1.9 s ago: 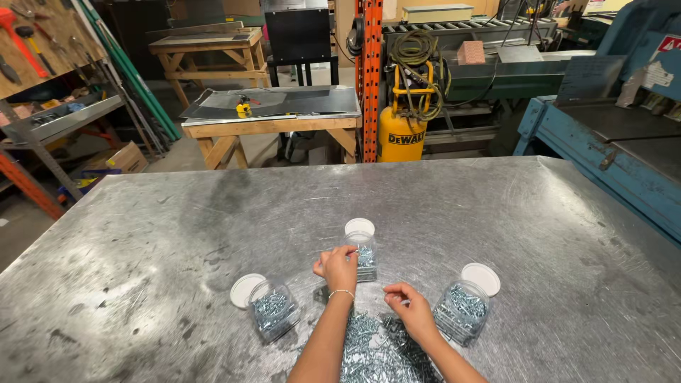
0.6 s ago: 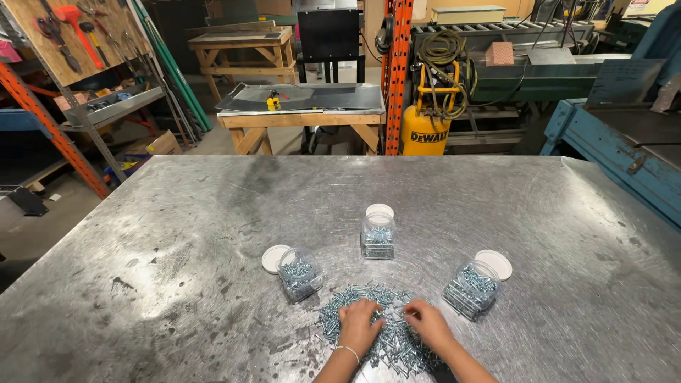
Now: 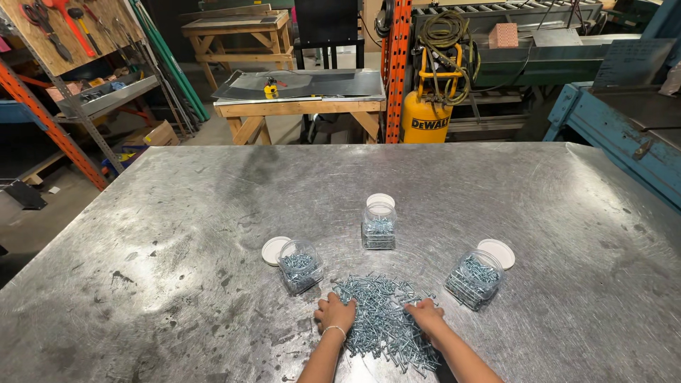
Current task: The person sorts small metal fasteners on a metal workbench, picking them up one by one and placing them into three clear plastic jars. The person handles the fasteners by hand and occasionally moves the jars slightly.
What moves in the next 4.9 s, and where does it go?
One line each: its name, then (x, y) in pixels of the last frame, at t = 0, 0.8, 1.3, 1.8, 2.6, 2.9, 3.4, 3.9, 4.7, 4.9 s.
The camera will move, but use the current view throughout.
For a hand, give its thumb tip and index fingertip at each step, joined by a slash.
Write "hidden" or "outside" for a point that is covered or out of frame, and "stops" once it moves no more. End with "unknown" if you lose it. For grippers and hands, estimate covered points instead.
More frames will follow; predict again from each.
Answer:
small silver screw: hidden hidden hidden hidden (392, 311) (387, 305) (397, 297) (400, 287) (401, 276) (401, 277)
left hand: (353, 299)/(338, 299) (350, 309)/(327, 305) (348, 298)/(331, 297) (381, 315)/(374, 305) (396, 313)/(395, 309) (387, 311)/(388, 307) (397, 292)/(398, 290) (399, 284)/(393, 275) (401, 280)/(401, 267) (406, 282)/(399, 272)
right hand: (405, 302)/(414, 309) (427, 329)/(446, 336) (423, 341)/(448, 359) (411, 336)/(420, 323) (409, 339)/(415, 316) (423, 324)/(422, 326) (408, 289)/(408, 288) (402, 291)/(401, 285) (398, 279)/(399, 273) (401, 283)/(402, 278)

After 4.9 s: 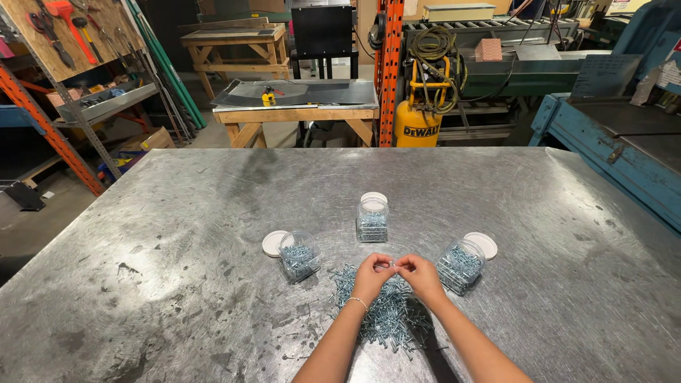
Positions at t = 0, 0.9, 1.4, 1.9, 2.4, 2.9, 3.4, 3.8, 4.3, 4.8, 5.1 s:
small silver screw: (394, 265) (392, 261) (394, 263) (389, 263) (378, 254) (301, 241) hidden hidden hidden hidden hidden
small silver screw: hidden hidden hidden hidden hidden hidden hidden (396, 301) (389, 268) (403, 278) (398, 291)
left hand: (398, 269)/(392, 261) (396, 265)/(393, 258) (398, 266)/(395, 259) (389, 265)/(387, 262) (381, 256)/(379, 251) (310, 258)/(305, 238) (366, 319)/(367, 304) (367, 311)/(367, 300) (386, 268)/(388, 266) (377, 311)/(374, 290) (359, 308)/(374, 301)
right hand: (394, 270)/(394, 265) (390, 264)/(392, 262) (391, 264)/(393, 261) (392, 261)/(392, 259) (400, 261)/(399, 258) (405, 292)/(403, 289) (386, 327)/(386, 299) (397, 303)/(398, 302) (388, 268)/(389, 269) (402, 283)/(401, 282) (399, 294)/(396, 292)

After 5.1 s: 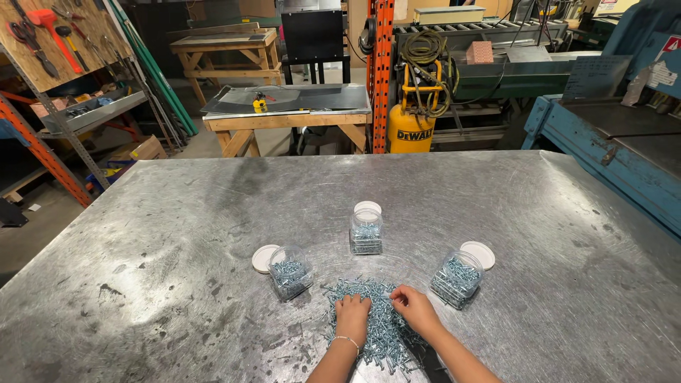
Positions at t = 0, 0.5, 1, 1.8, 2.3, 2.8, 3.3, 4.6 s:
small silver screw: (393, 299) (386, 295) (377, 283) (382, 272) stops
left hand: (353, 317)/(368, 310) (368, 292)/(374, 294) (377, 279)/(376, 273) (380, 276)/(380, 271) (381, 274)/(384, 265) (381, 275)/(384, 262) (381, 274)/(384, 264) (378, 283)/(385, 266)
right hand: (393, 303)/(390, 300) (387, 296)/(384, 296) (377, 285)/(379, 288) (387, 267)/(387, 264) (383, 270)/(380, 266) (381, 272)/(383, 266) (382, 272)/(382, 267) (378, 275)/(380, 272)

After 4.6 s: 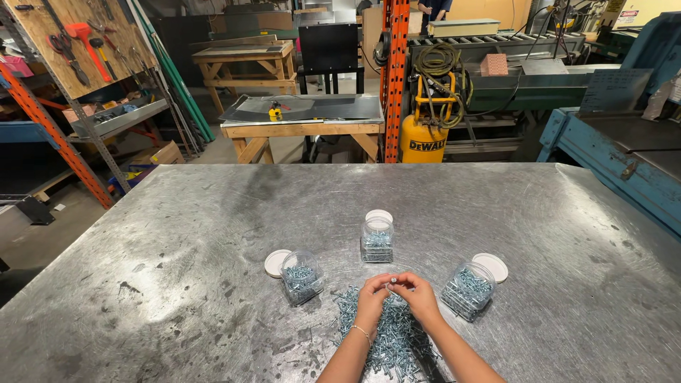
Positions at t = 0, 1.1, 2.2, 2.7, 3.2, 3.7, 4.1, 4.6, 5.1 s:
small silver screw: (393, 281) (479, 274) hidden hidden hidden hidden hidden hidden hidden
small silver screw: hidden hidden (390, 292) (395, 278) (395, 279) (393, 281) (401, 280) (404, 276) (406, 259)
left hand: (388, 294)/(396, 277) (373, 329)/(374, 318) (389, 290)/(389, 287) (393, 285)/(391, 282) (399, 283)/(394, 280) (395, 283)/(394, 282) (404, 291)/(401, 277) (403, 292)/(401, 277) (398, 322)/(390, 301)
right hand: (388, 286)/(390, 283) (475, 279)/(484, 271) (391, 293)/(391, 288) (396, 282)/(396, 277) (397, 281)/(395, 278) (395, 283)/(394, 279) (403, 281)/(403, 278) (404, 280)/(404, 277) (406, 258)/(405, 257)

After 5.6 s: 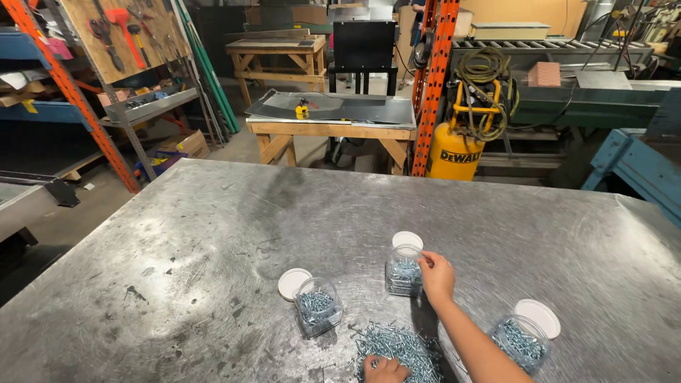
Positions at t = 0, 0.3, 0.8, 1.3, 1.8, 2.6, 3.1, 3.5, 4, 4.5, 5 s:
small silver screw: hidden hidden hidden (417, 362) (417, 343) (416, 337) (418, 345) (425, 345) (422, 343) (353, 307) hidden
left hand: (419, 382)/(409, 375) outside/(412, 377) (410, 381)/outside (414, 362)/(414, 359) (413, 348)/(416, 341) (410, 349)/(411, 340) (417, 351)/(418, 340) (422, 353)/(427, 339) (425, 352)/(424, 345) (351, 310)/(354, 309) (375, 357)/(373, 344)
right hand: (420, 259)/(420, 253) (429, 306)/(426, 298) outside (418, 367)/(418, 361) (416, 349)/(415, 343) (416, 343)/(415, 334) (422, 345)/(418, 339) (428, 344)/(424, 340) (420, 349)/(421, 342) (405, 376)/(404, 365) outside/(407, 364)

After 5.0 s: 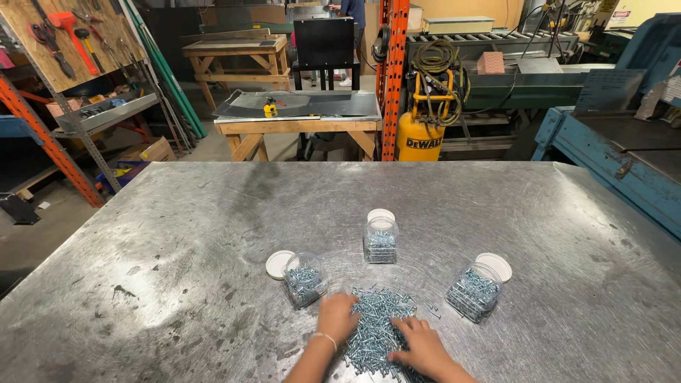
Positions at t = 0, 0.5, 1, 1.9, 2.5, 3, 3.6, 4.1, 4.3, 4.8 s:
left hand: (361, 314)/(359, 304) (365, 334)/(369, 332) (404, 323)/(399, 319) (396, 317)/(396, 311) (400, 315)/(400, 309) (397, 313)/(397, 309) (404, 313)/(407, 311) stops
right hand: (385, 359)/(390, 318) (407, 343)/(404, 340) (405, 323)/(400, 318) (403, 308)/(402, 303) (401, 310)/(400, 304) (399, 310)/(394, 305) (407, 313)/(401, 310) stops

